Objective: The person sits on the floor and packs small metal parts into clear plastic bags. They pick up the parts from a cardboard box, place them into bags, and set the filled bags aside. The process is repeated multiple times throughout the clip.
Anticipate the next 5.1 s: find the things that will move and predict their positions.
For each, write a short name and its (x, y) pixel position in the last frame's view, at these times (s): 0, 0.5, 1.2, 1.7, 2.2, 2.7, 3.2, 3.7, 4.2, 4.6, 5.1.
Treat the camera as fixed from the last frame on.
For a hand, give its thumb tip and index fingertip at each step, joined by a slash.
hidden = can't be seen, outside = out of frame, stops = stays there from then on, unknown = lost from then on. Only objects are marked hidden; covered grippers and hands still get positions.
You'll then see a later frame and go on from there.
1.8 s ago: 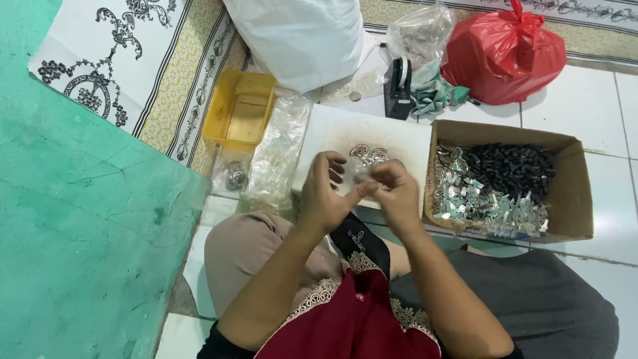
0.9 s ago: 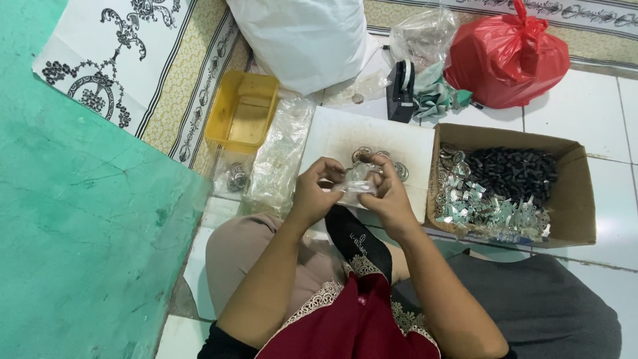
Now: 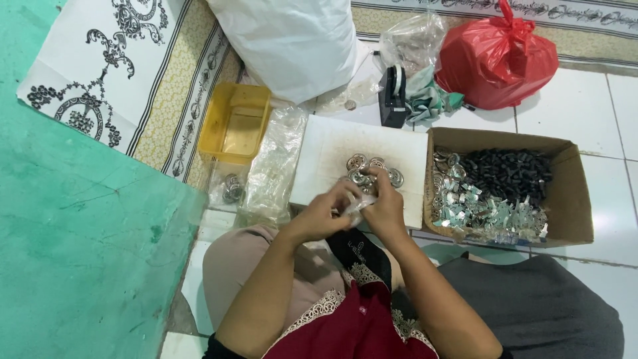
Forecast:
small clear plastic bag: (357, 205) (338, 195) (327, 184) (332, 181) (331, 175) (336, 175) (336, 175) (339, 174) (335, 173) (337, 171) (348, 174)
bunch of round silver metal discs: (372, 173) (372, 173) (372, 173) (368, 168) (368, 167) (359, 158) (352, 171) (357, 171) (368, 179) (368, 179) (375, 181)
left hand: (351, 220)/(359, 197) (333, 196)/(336, 196) (316, 182)/(320, 178) (320, 178)/(324, 174) (317, 174)/(324, 167) (331, 174)/(332, 162) (339, 179)/(340, 160) (339, 177)/(339, 155) (331, 175)/(330, 155) (334, 172)/(331, 148) (348, 176)/(344, 154)
right hand: (357, 199)/(362, 172) (346, 204)/(340, 206) (363, 184)/(355, 178) (351, 191)/(347, 185) (352, 178)/(348, 172) (365, 157)/(368, 148) (351, 170)/(352, 165) (353, 178)/(359, 153) (368, 165)/(374, 152) (386, 190)/(388, 173) (383, 190)/(384, 172)

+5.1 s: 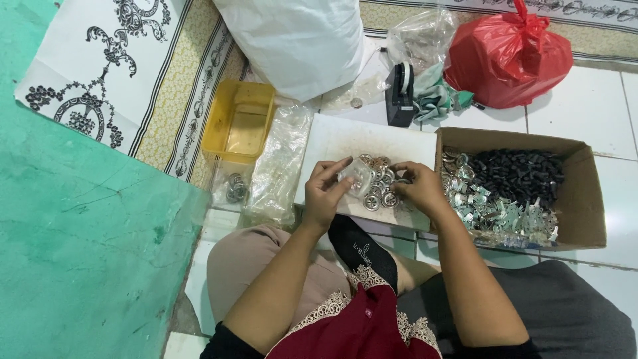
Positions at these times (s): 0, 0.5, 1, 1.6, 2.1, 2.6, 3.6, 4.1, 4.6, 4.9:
small clear plastic bag: (356, 177) (358, 175) (358, 175) (355, 180) (343, 179) (346, 178) (347, 180) (350, 176) (360, 178) (354, 173)
bunch of round silver metal discs: (382, 183) (387, 183) (376, 180) (371, 184) (371, 184) (371, 184) (364, 178) (365, 178) (378, 187) (378, 187)
left hand: (356, 180)/(351, 157) (355, 181)/(351, 155) (361, 183)/(356, 157) (355, 184)/(354, 158) (328, 180)/(331, 160) (334, 170)/(333, 159) (343, 171)/(343, 166) (344, 171)/(343, 164) (344, 179)/(352, 173) (346, 176)/(351, 169)
right hand: (390, 193)/(391, 174) (404, 179)/(404, 170) (373, 173)/(374, 163) (365, 177)/(371, 144) (368, 162)/(370, 151) (368, 178)/(364, 160) (351, 172)/(353, 161) (355, 176)/(364, 150) (363, 183)/(364, 157) (397, 178)/(397, 159)

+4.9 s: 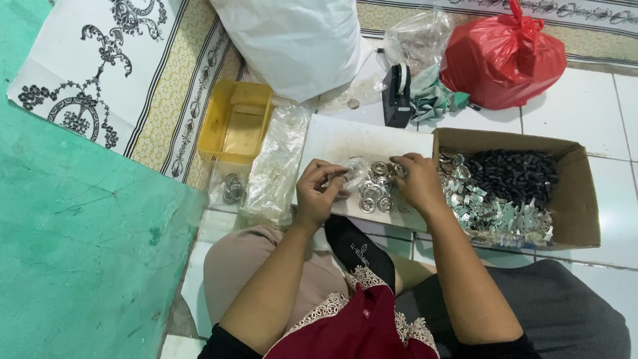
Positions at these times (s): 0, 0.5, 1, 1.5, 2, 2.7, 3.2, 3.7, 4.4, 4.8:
bunch of round silver metal discs: (378, 186) (379, 186) (379, 172) (377, 179) (375, 181) (376, 184) (358, 164) (356, 174) (376, 179) (379, 182)
left hand: (344, 178)/(349, 171) (346, 180)/(350, 173) (351, 182)/(348, 162) (349, 180)/(345, 157) (349, 181)/(346, 157) (347, 182)/(342, 157) (354, 184)/(346, 156) (354, 186)/(348, 157) (341, 177)/(335, 153) (349, 183)/(343, 157)
right hand: (394, 180)/(394, 160) (390, 185)/(390, 168) (387, 161)/(391, 137) (381, 159)/(378, 147) (371, 205)/(365, 185) (372, 202)/(372, 188) (349, 172)/(364, 158) (352, 177)/(359, 163) (378, 226)/(376, 202) (387, 197)/(384, 189)

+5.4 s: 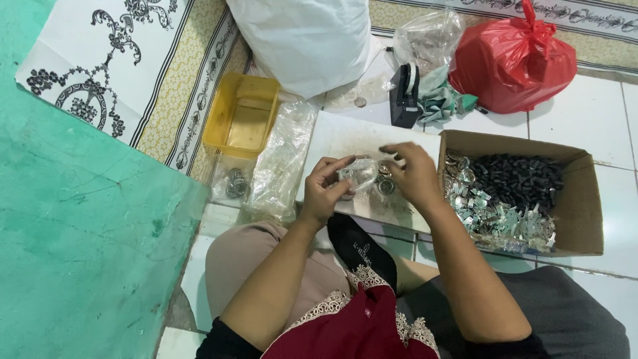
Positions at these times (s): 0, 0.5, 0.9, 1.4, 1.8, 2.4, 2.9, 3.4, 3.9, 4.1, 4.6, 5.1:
small clear plastic bag: (358, 176) (360, 175) (361, 175) (359, 174) (358, 176) (358, 176) (349, 176) (339, 169) (353, 175) (355, 174) (353, 179) (357, 175)
bunch of round silver metal discs: (385, 178) (385, 178) (382, 179) (393, 174) (376, 159) (361, 176) (365, 173) (365, 173) (376, 169) (384, 157) (358, 169) (354, 185)
left hand: (352, 182)/(352, 157) (353, 182)/(353, 156) (352, 181)/(352, 157) (354, 181)/(351, 155) (358, 180)/(353, 155) (355, 181)/(351, 156) (338, 181)/(340, 154) (332, 174)/(329, 148) (347, 177)/(343, 153) (349, 177)/(346, 153) stops
right hand: (385, 164)/(384, 149) (386, 192)/(381, 166) (382, 186)/(381, 169) (401, 170)/(397, 162) (384, 162)/(384, 149) (375, 166)/(374, 160) (375, 165)/(377, 154) (358, 180)/(359, 172) (365, 178)/(365, 160) (379, 165)/(386, 143) (351, 171)/(356, 157) (372, 189)/(374, 168)

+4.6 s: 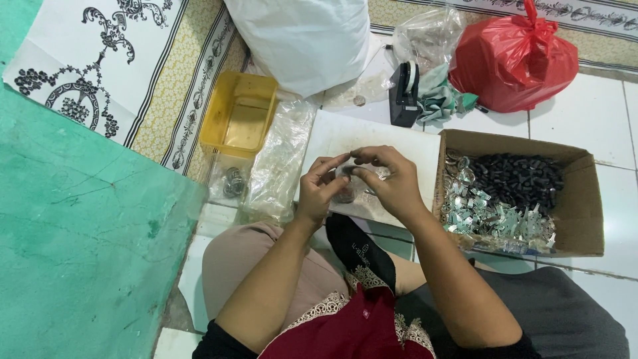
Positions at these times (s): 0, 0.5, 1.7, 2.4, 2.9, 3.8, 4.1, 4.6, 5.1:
small clear plastic bag: (352, 179) (356, 176) (360, 174) (358, 176) (383, 193) (412, 195) (410, 200) (397, 185) (392, 185)
bunch of round silver metal discs: (357, 171) (352, 186) (403, 145) (357, 182) (387, 210) (413, 231) (409, 224) (404, 214) (395, 213)
left hand: (350, 178)/(346, 153) (352, 179)/(347, 152) (355, 179)/(348, 151) (360, 184)/(353, 155) (379, 180)/(373, 178) (392, 172)/(402, 161) (396, 175)/(403, 163) (369, 173)/(383, 143) (386, 212)/(375, 197)
right hand: (350, 172)/(355, 157) (371, 189)/(374, 167) (393, 148)/(405, 138) (372, 170)/(372, 155) (393, 176)/(395, 153) (442, 174)/(441, 162) (452, 185)/(428, 184) (432, 178)/(435, 170) (433, 149)/(446, 128)

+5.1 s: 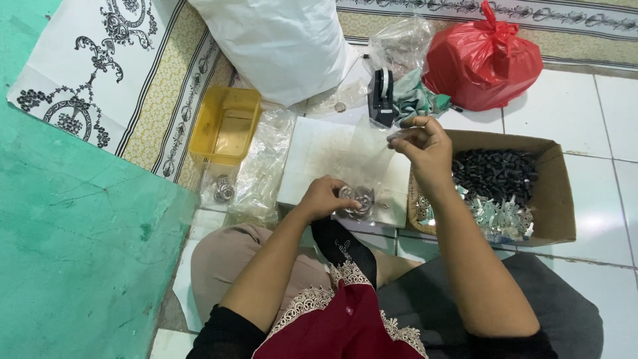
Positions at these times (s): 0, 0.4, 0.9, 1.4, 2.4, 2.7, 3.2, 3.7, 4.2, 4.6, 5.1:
small clear plastic bag: (361, 179) (359, 184) (355, 181) (355, 187) (353, 186) (354, 188) (355, 191) (354, 181) (351, 186) stops
bunch of round silver metal discs: (355, 201) (355, 199) (354, 197) (353, 197) (353, 194) (353, 195) (354, 195) (354, 187) stops
left hand: (358, 206)/(350, 193) (363, 167)/(352, 158) (349, 147)/(346, 141) (341, 157)/(347, 154) (347, 159)/(344, 141) (337, 164)/(348, 156) (344, 176)/(353, 170) (353, 194)/(352, 173) (348, 166)/(351, 161) stops
right hand: (392, 143)/(401, 123) (378, 135)/(391, 118) (369, 150)/(374, 141) (377, 157)/(368, 150) (364, 172)/(369, 157) (368, 173)/(368, 166) (369, 177)/(364, 172) (356, 191)/(357, 171) (351, 194)/(359, 171) (387, 132)/(391, 126) (389, 106)/(401, 98)

